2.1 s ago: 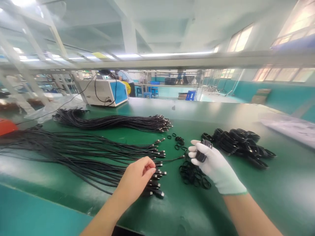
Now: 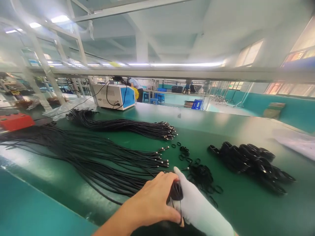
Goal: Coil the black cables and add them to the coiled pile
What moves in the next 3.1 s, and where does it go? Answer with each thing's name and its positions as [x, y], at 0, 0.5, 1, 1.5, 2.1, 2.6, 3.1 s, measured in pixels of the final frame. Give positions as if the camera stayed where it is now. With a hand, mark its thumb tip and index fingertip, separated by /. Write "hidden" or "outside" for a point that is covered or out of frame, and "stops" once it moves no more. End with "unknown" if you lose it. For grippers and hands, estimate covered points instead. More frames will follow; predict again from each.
black cable: [176, 191] [195, 191] [192, 190] [183, 192] [175, 183] [173, 180] [168, 183]
small black elastic band: [181, 210] [180, 204] [187, 190] [180, 188] [174, 185] hidden hidden
left hand: [181, 221]/[182, 186] [170, 197]/[174, 209] [185, 182]/[181, 179] [174, 178]/[190, 177] [170, 178]/[177, 166] [173, 181]/[170, 182] [157, 181]/[169, 171]
right hand: [171, 203]/[172, 169] [189, 215]/[181, 187] [193, 212]/[180, 185] [188, 184]/[173, 197] [179, 170]/[165, 182] [171, 188]/[165, 175] [167, 196]/[162, 182]

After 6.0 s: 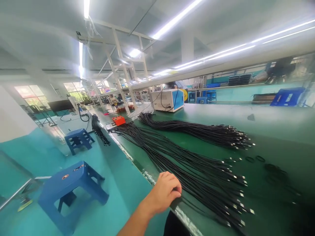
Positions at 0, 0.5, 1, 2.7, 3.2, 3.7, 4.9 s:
black cable: hidden [203, 217] [265, 223] outside outside outside outside
left hand: [179, 196]/[181, 196] [205, 219]/[202, 217] [279, 226]/[286, 235] [298, 207]/[296, 212] [255, 181]/[254, 190] outside outside

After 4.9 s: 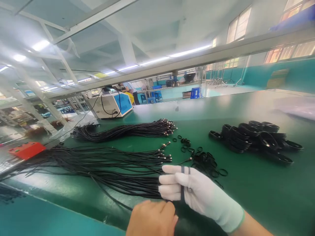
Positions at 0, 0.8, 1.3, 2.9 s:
black cable: [183, 189] [183, 181] [171, 230] [170, 213]
left hand: [170, 209]/[165, 217] [158, 195]/[161, 199] [163, 210]/[163, 210] [170, 211]/[165, 202]
right hand: [178, 177]/[171, 174] [181, 166]/[174, 163] [167, 228]/[158, 229] [166, 226]/[157, 213]

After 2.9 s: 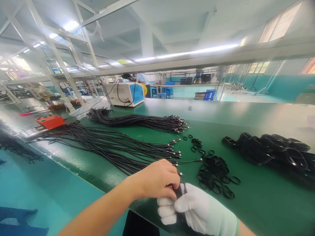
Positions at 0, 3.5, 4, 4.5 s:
black cable: [180, 202] [188, 203] [173, 222] [182, 191]
left hand: [179, 201]/[175, 191] [168, 183]/[173, 194] [169, 196]/[170, 195] [159, 220]/[165, 224]
right hand: [178, 212]/[169, 199] [182, 190]/[166, 181] outside/[153, 224] [177, 181]/[168, 170]

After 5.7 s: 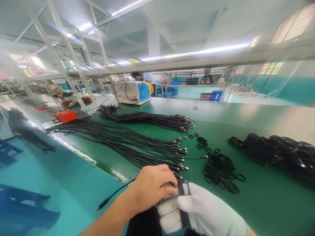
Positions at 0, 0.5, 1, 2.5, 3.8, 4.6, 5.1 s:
black cable: [183, 203] [185, 193] [194, 181] [183, 197] [191, 201] [190, 189] [190, 182]
left hand: [174, 190]/[177, 191] [174, 195]/[178, 204] [174, 201]/[178, 208] [184, 190]/[183, 187] [183, 193]/[196, 187] [181, 177]/[194, 179] [181, 173]/[189, 168]
right hand: [181, 202]/[172, 201] [186, 184]/[177, 177] [189, 173]/[181, 164] [186, 197]/[177, 209] unknown

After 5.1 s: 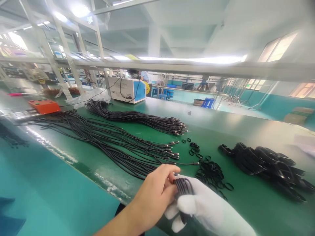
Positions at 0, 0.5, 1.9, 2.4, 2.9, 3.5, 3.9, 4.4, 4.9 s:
black cable: [184, 195] [184, 196] [227, 160] [215, 165] [207, 163] [189, 175] [220, 171] [213, 175] [198, 172]
small black elastic band: hidden hidden [200, 157] [201, 162] [193, 178] [189, 187] [201, 177] [209, 176] [195, 171]
left hand: [174, 184]/[184, 178] [176, 185]/[177, 179] [199, 159]/[196, 161] [198, 160]/[192, 165] [180, 181]/[187, 183] [187, 191]/[188, 179] [186, 182]/[192, 184] [204, 166]/[197, 163] [190, 161]/[204, 160]
right hand: [177, 205]/[168, 195] [178, 196]/[170, 198] [220, 151]/[217, 150] [212, 164]/[199, 158] [200, 172]/[196, 161] [186, 183]/[182, 161] [225, 189]/[206, 169] [217, 188]/[198, 168] [207, 159]/[184, 167]

